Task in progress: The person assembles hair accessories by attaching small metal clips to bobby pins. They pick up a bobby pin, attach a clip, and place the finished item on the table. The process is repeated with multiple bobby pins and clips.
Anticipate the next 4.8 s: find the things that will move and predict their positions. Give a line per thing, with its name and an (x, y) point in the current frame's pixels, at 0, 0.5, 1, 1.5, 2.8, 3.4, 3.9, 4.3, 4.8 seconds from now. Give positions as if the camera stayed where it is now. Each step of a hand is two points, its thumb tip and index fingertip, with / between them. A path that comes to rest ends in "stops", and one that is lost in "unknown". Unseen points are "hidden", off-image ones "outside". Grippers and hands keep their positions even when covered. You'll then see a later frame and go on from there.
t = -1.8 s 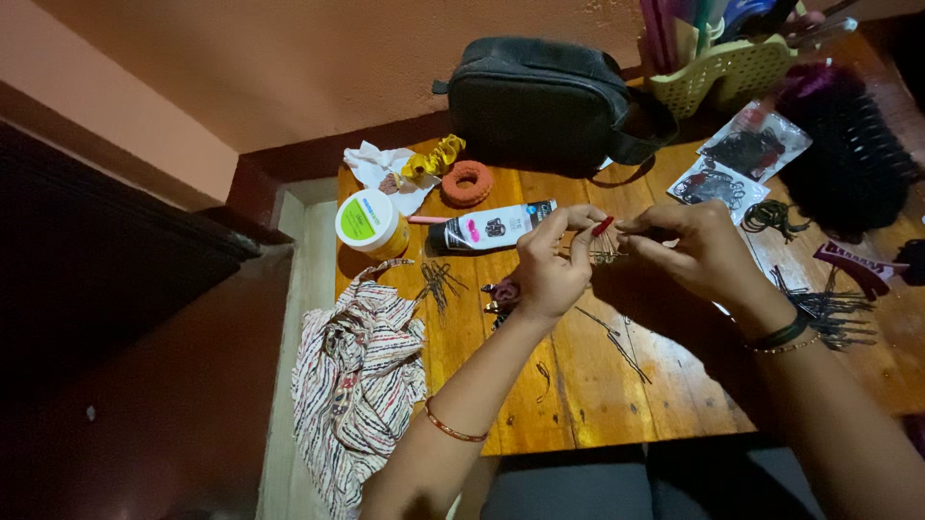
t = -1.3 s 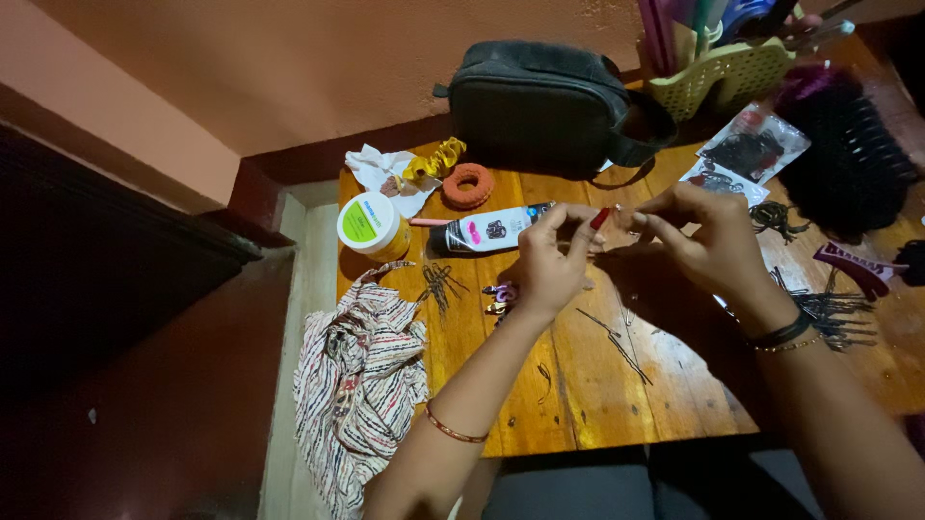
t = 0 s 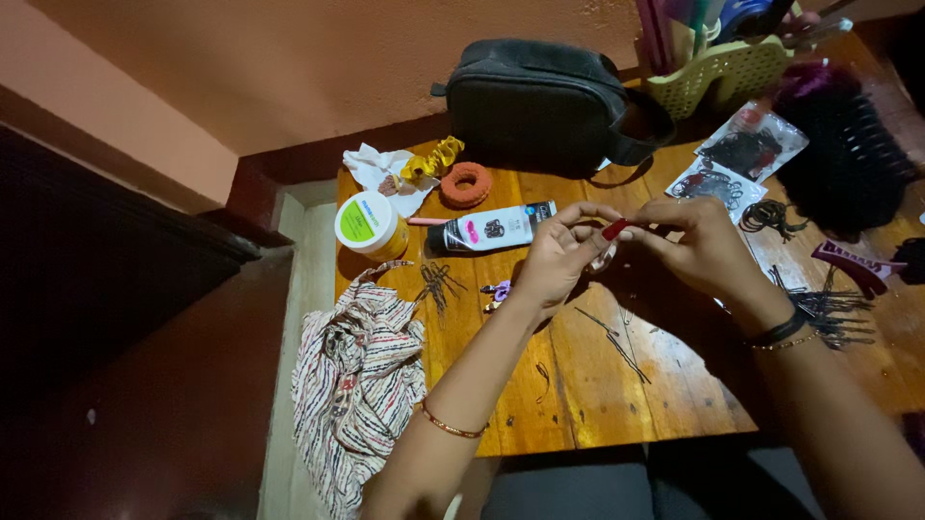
bunch of silver safety pins: (607, 251) (591, 239) (600, 238) (612, 245) (619, 235) (622, 232) stops
left hand: (613, 233)/(616, 216) (592, 216)/(593, 193) (600, 221)/(607, 196) (617, 233)/(621, 237) (609, 235)/(619, 214) (617, 245)/(605, 218) (617, 245)/(615, 222) (614, 241)/(598, 221) (618, 244)/(607, 224)
right hand: (629, 236)/(623, 224) (625, 312)/(617, 275) (619, 288)/(626, 274) (637, 229)/(636, 219) (653, 208)/(646, 194) (638, 228)/(633, 219) (642, 216)/(641, 211) stops

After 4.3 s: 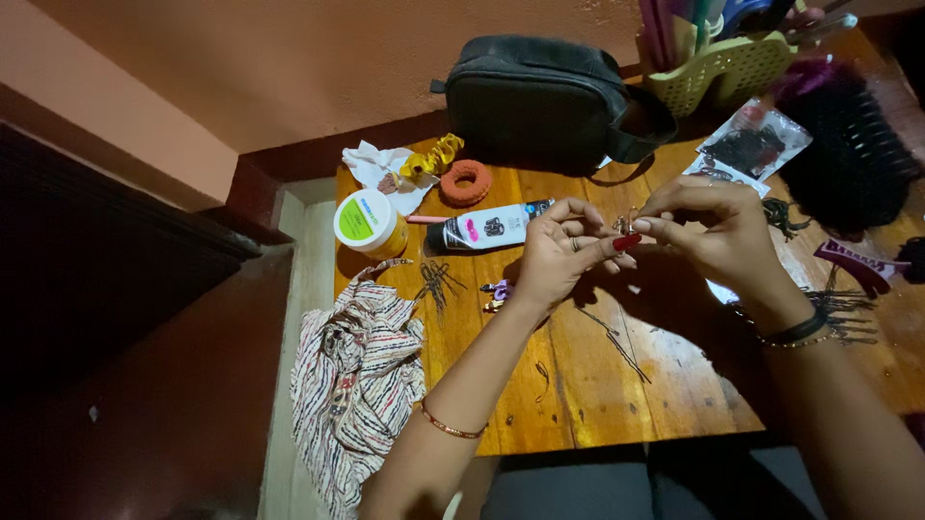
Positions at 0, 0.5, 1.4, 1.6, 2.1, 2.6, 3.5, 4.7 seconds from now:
bunch of silver safety pins: (624, 227) (629, 232) (627, 233) (625, 226) (623, 223) (624, 228) (617, 239) (616, 249)
left hand: (613, 239)/(598, 219) (617, 242)/(607, 222) (616, 243)/(607, 223) (614, 241)/(603, 220) (612, 231)/(620, 199) (607, 230)/(618, 207) (609, 224)/(616, 217) (613, 228)/(618, 238)

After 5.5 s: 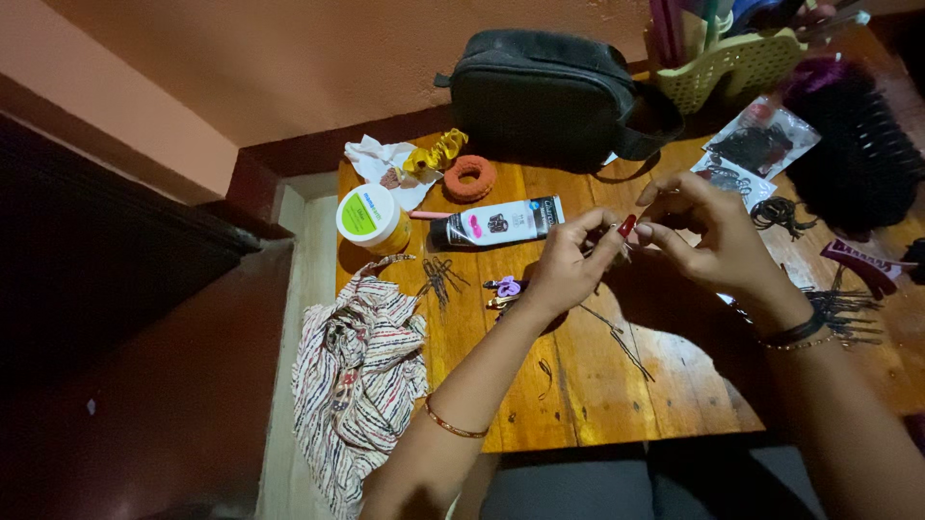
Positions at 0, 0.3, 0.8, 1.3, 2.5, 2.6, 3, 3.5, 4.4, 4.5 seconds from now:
bunch of silver safety pins: (626, 247) (620, 248) (618, 252) (612, 242) (602, 232) (602, 230) (602, 232) (600, 234) (613, 228) (615, 236)
left hand: (622, 232)/(630, 236) (629, 234)/(636, 237) (620, 227)/(636, 222) (623, 227)/(630, 224) (618, 227)/(612, 238) (619, 225)/(609, 237) (614, 228)/(614, 232) (620, 226)/(618, 230) (600, 213)/(603, 204) (606, 216)/(609, 208)
right hand: (645, 230)/(645, 204) (643, 229)/(648, 197) (655, 238)/(635, 220) (635, 241)/(628, 222) (621, 251)/(629, 230) (621, 245)/(631, 231) (624, 250)/(628, 232) (630, 237)/(627, 230) (629, 229)/(617, 211) (630, 226)/(620, 198)

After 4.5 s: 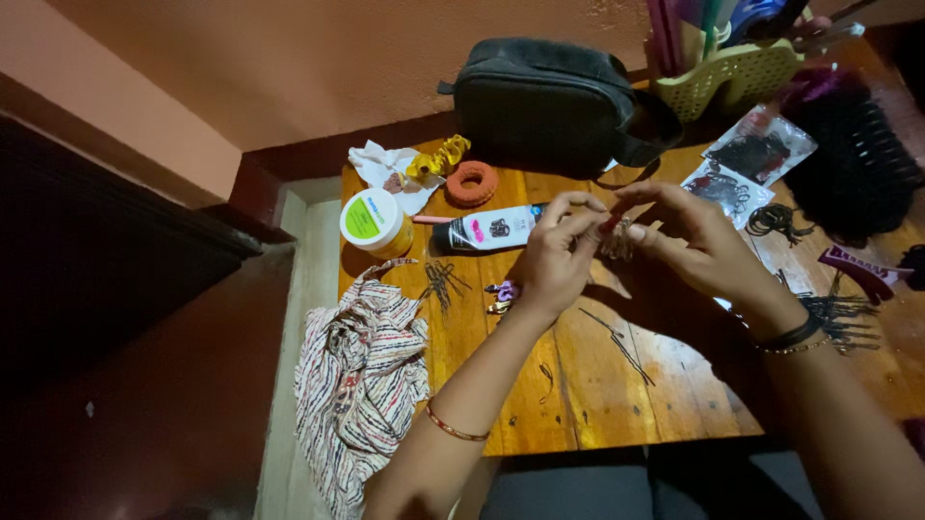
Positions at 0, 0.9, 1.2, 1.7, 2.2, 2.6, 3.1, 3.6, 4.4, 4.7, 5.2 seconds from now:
bunch of silver safety pins: (616, 241) (630, 227) (631, 225) (627, 227) (635, 224) (636, 224) (637, 228) (598, 198) (633, 240) (638, 255) (652, 273)
left hand: (607, 221)/(610, 213) (610, 225)/(606, 226) (614, 229)/(624, 239) (616, 228)/(627, 235) (615, 229)/(627, 235) (615, 227)/(628, 232) (619, 231)/(630, 206) (595, 218)/(605, 185) (636, 255)/(645, 233) (642, 269)/(654, 246) (651, 279)/(663, 266)
right hand: (631, 231)/(621, 204) (632, 238)/(630, 216) (639, 234)/(615, 205) (637, 231)/(623, 203) (640, 229)/(630, 187) (648, 222)/(636, 188) (649, 226)/(655, 201) (702, 179)/(705, 163) (660, 342)/(650, 320) (659, 344)/(654, 316) (691, 297)/(696, 288)

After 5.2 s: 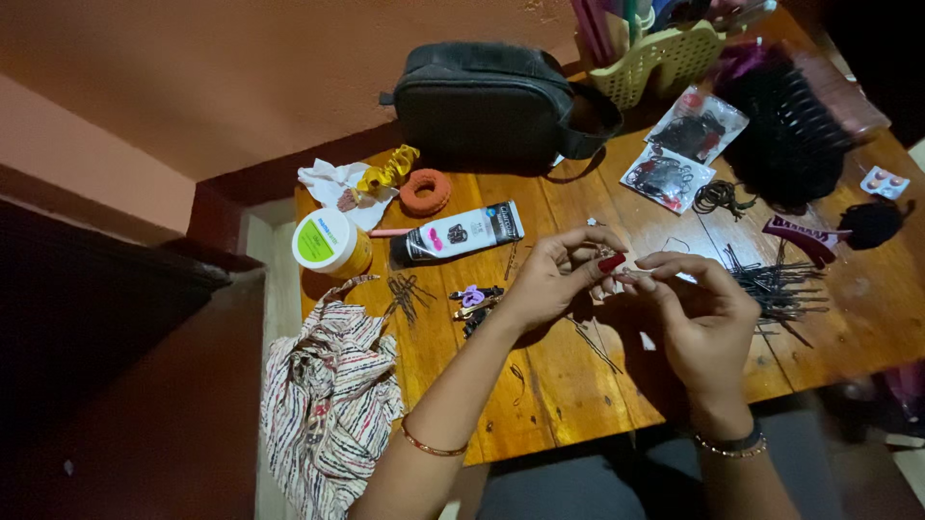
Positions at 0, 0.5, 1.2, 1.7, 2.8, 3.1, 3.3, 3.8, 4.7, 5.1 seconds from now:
bunch of silver safety pins: (610, 260) (615, 286) (616, 285) (615, 287) (613, 260) (614, 269) (612, 267) (613, 279) (616, 286) (620, 288)
left hand: (610, 265)/(620, 251) (621, 273)/(620, 272) (623, 270)/(622, 273) (620, 267)/(620, 269) (611, 282)/(636, 236) (616, 293)/(628, 242) (611, 285)/(611, 248) (611, 294)/(604, 255) (612, 314)/(627, 288) (611, 309)/(623, 276)
right hand: (646, 280)/(650, 270) (634, 286)/(642, 267) (624, 290)/(622, 285) (622, 293)/(623, 280) (665, 282)/(673, 266) (667, 279)/(670, 270) (656, 284)/(658, 273) (642, 289)/(648, 283) (637, 287)/(638, 277) (656, 282)/(668, 269)

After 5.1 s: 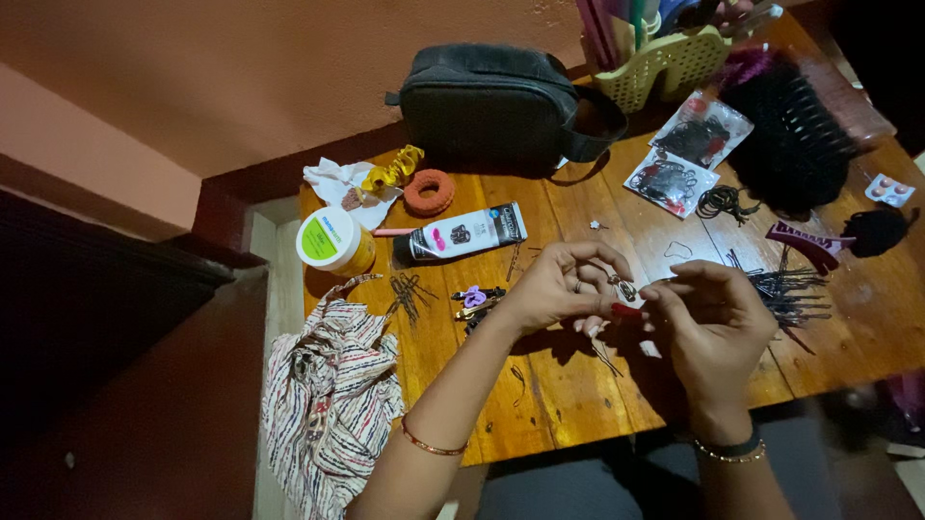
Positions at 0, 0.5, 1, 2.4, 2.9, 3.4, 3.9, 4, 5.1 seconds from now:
bunch of silver safety pins: (624, 289) (622, 286) (620, 283) (600, 250) (619, 274) (602, 254) stops
small silver safety pin: hidden hidden hidden (668, 311) (641, 290) (622, 244) (612, 227) (607, 227) (607, 236)
left hand: (615, 309)/(628, 277) (613, 302)/(613, 265) (616, 301)/(612, 267) (607, 269)/(617, 242) (618, 298)/(632, 249) (610, 274)/(608, 230) (606, 262)/(595, 222) (605, 264)/(595, 222) (607, 270)/(599, 223)
right hand: (661, 283)/(673, 270) (654, 284)/(663, 271) (650, 293)/(659, 291) (683, 342)/(672, 323) (656, 293)/(656, 284) (636, 236)/(635, 225) (632, 224)/(637, 198) (627, 227)/(628, 210) (626, 231)/(621, 220)

